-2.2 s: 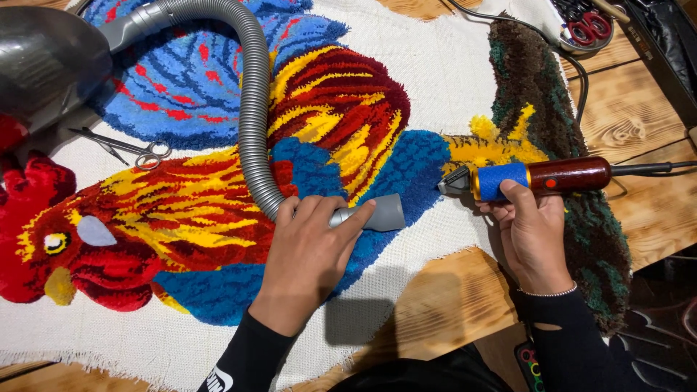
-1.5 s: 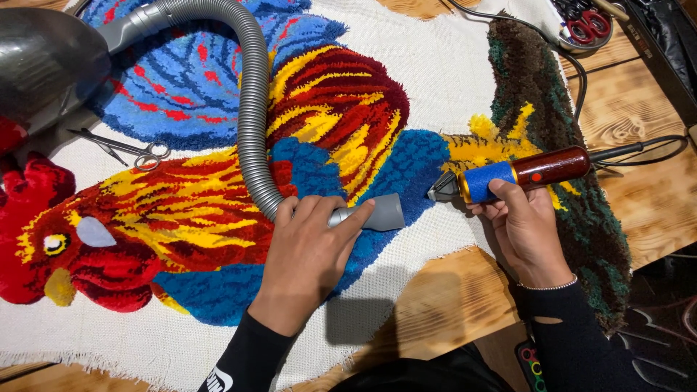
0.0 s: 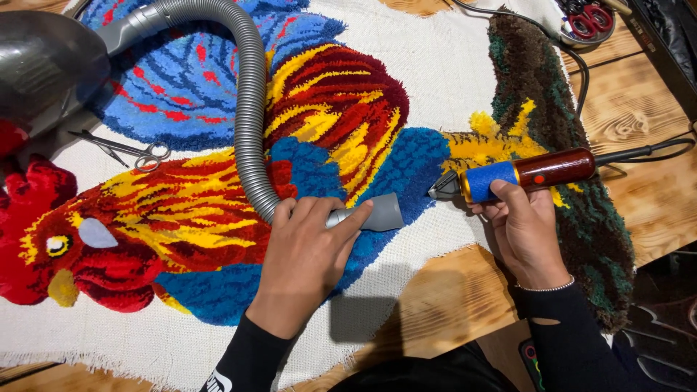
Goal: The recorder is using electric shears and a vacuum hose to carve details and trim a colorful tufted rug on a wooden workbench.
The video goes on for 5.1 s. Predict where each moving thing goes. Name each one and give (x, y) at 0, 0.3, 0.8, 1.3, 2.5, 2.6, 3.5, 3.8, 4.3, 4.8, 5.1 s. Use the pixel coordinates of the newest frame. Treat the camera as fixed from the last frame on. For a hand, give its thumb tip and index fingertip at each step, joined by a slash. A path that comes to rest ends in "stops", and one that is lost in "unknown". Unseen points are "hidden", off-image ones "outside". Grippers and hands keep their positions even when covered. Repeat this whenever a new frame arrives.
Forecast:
red electric shears with blue grip: (514, 175) (507, 177) (493, 182) (505, 179) (506, 187) (502, 187) (479, 197) (557, 173) (569, 170) (527, 176) (522, 179)
gray ribbed vacuum hose: (249, 114) (251, 113) (256, 115) (262, 117) (252, 117) (251, 117) (248, 115) (274, 117) (300, 104) (251, 106) (255, 103)
left hand: (356, 236)/(369, 203) (355, 235)/(369, 205) (357, 237)/(370, 207) (356, 236)/(383, 207) (345, 244)/(366, 213) (343, 242)/(366, 211) (342, 243)/(360, 213) (367, 232)/(395, 206) (405, 206)/(427, 182) (348, 227)/(377, 195) (353, 216)/(376, 188)
right hand: (497, 181)/(500, 174) (488, 182)/(492, 174) (476, 189)/(474, 184) (487, 183)/(486, 177) (486, 192)/(481, 189) (483, 193)/(484, 184) (460, 206)/(465, 193) (542, 175)/(537, 198) (555, 165)/(549, 166) (503, 174)/(509, 171) (496, 177)/(506, 173)

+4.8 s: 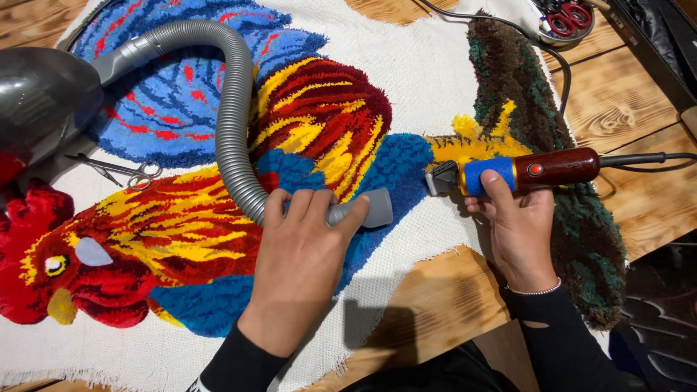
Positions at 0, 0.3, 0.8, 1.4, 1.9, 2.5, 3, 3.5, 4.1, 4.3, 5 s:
red electric shears with blue grip: (513, 173) (509, 176) (499, 177) (501, 177) (488, 181) (492, 180) (477, 185) (483, 184) (467, 189) (459, 193) (474, 183)
left hand: (335, 233)/(362, 199) (341, 221)/(363, 193) (338, 220)/(358, 191) (347, 224)/(370, 200) (335, 228)/(356, 199) (335, 230)/(357, 202) (329, 231)/(352, 204) (329, 233)/(349, 205) (328, 236)/(348, 207) (329, 235)/(346, 208) (316, 234)/(337, 209)
right hand: (489, 173)/(496, 169) (483, 176)/(493, 171) (476, 178)/(481, 176) (478, 177)/(483, 174) (466, 183)/(470, 178) (469, 182)/(474, 176) (454, 187)/(458, 180) (462, 183)/(469, 179) (443, 192)/(450, 186) (436, 197)/(444, 191) (450, 182)/(464, 176)

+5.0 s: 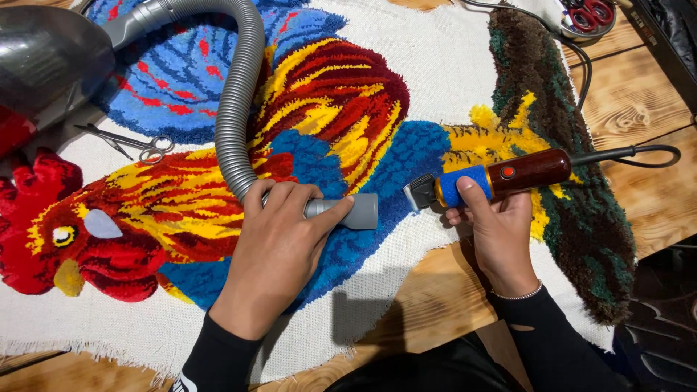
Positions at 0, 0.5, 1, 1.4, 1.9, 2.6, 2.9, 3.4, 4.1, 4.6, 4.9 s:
red electric shears with blue grip: (489, 181) (489, 180) (475, 183) (486, 178) (473, 184) (465, 190) (483, 191) (481, 191) (461, 196) (503, 181) (533, 175)
gray ribbed vacuum hose: (234, 106) (236, 107) (238, 107) (236, 106) (235, 107) (225, 107) (230, 109) (222, 110) (216, 116) (234, 119) (272, 107)
left hand: (325, 227)/(348, 202) (326, 223)/(352, 200) (325, 226)/(350, 201) (325, 224)/(348, 201) (324, 224)/(348, 201) (315, 229)/(340, 201) (320, 230)/(344, 203) (312, 231)/(336, 206) (305, 240)/(329, 213) (320, 242)/(347, 217) (359, 220)/(388, 199)
right hand: (464, 179)/(479, 173) (466, 176)/(480, 175) (451, 183)/(465, 181) (461, 176)/(478, 174) (446, 185)/(464, 179) (444, 192)/(450, 188) (460, 191)/(464, 188) (458, 194)/(460, 191) (439, 203)/(440, 194) (483, 184)/(482, 190) (521, 174)/(517, 170)

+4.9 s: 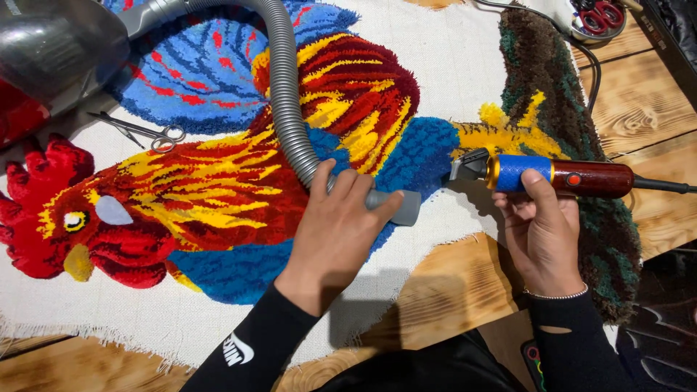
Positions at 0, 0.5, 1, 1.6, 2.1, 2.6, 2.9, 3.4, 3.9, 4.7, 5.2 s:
red electric shears with blue grip: (543, 175) (568, 174) (542, 187) (535, 190) (525, 189) (530, 186) (524, 187) (524, 188) (517, 188) (512, 187) (506, 189)
gray ribbed vacuum hose: (284, 96) (316, 83) (266, 94) (274, 87) (271, 87) (271, 87) (272, 87) (272, 85) (273, 85) (269, 84) (265, 83)
left hand: (367, 214)/(396, 194) (409, 190)/(435, 168) (343, 216)/(377, 194) (353, 198)/(382, 177) (351, 199)/(380, 178) (353, 200)/(380, 177) (353, 200)/(381, 177) (353, 200)/(382, 177) (355, 200)/(382, 177) (352, 199)/(379, 176) (348, 197)/(377, 176)
right hand: (531, 174)/(527, 170) (553, 168)/(550, 166) (520, 189)/(521, 184) (513, 194)/(515, 187) (504, 195)/(506, 188) (506, 192)/(509, 188) (503, 194)/(506, 186) (504, 194)/(510, 185) (497, 196)/(499, 183) (494, 196)/(498, 184) (487, 201)/(492, 196)

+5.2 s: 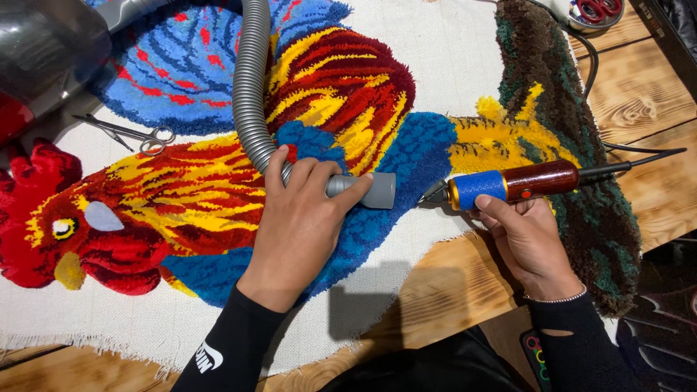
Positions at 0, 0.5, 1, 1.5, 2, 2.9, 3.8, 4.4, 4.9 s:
red electric shears with blue grip: (501, 186) (505, 188) (503, 192) (501, 193) (495, 196) (485, 202) (565, 174) (558, 176) (539, 180)
gray ribbed vacuum hose: (248, 87) (248, 87) (247, 88) (248, 90) (249, 90) (251, 95) (299, 88) (282, 93) (225, 135)
left hand: (339, 201)/(368, 178) (338, 200)/(367, 177) (338, 201)/(365, 179) (337, 201)/(366, 178) (339, 203)/(366, 182) (332, 212)/(364, 194) (402, 192)/(423, 169) (404, 200)/(419, 174) (315, 286)/(335, 246)
right hand: (482, 199)/(488, 194) (485, 198)/(494, 190) (484, 201)/(487, 188) (481, 204)/(489, 195) (478, 206)/(482, 191) (466, 214)/(471, 204) (553, 177)/(555, 173) (551, 175)/(547, 176) (531, 178)/(526, 178)

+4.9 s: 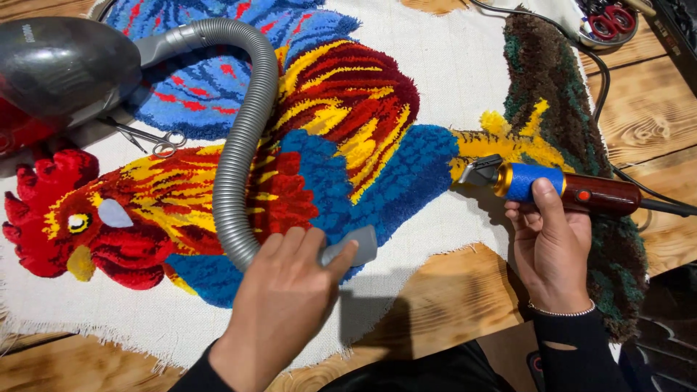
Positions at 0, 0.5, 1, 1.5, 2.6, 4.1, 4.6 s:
red electric shears with blue grip: (552, 186) (490, 201) (474, 207) (479, 204) (474, 210) (465, 228) (457, 229)
gray ribbed vacuum hose: (246, 133) (202, 133) (210, 138) (215, 140) (214, 146) (213, 139) (212, 139)
left hand: (326, 281)/(346, 243) (288, 254)/(311, 223) (295, 255)/(316, 228) (299, 263)/(318, 234) (301, 267)/(323, 237) (297, 259)/(319, 231) (297, 260)/(317, 231)
right hand: (544, 184)/(539, 184) (474, 204)/(475, 201) (456, 215)/(459, 212) (462, 213)/(464, 202) (457, 216)/(460, 204) (444, 234)/(452, 219) (437, 237)/(446, 221)

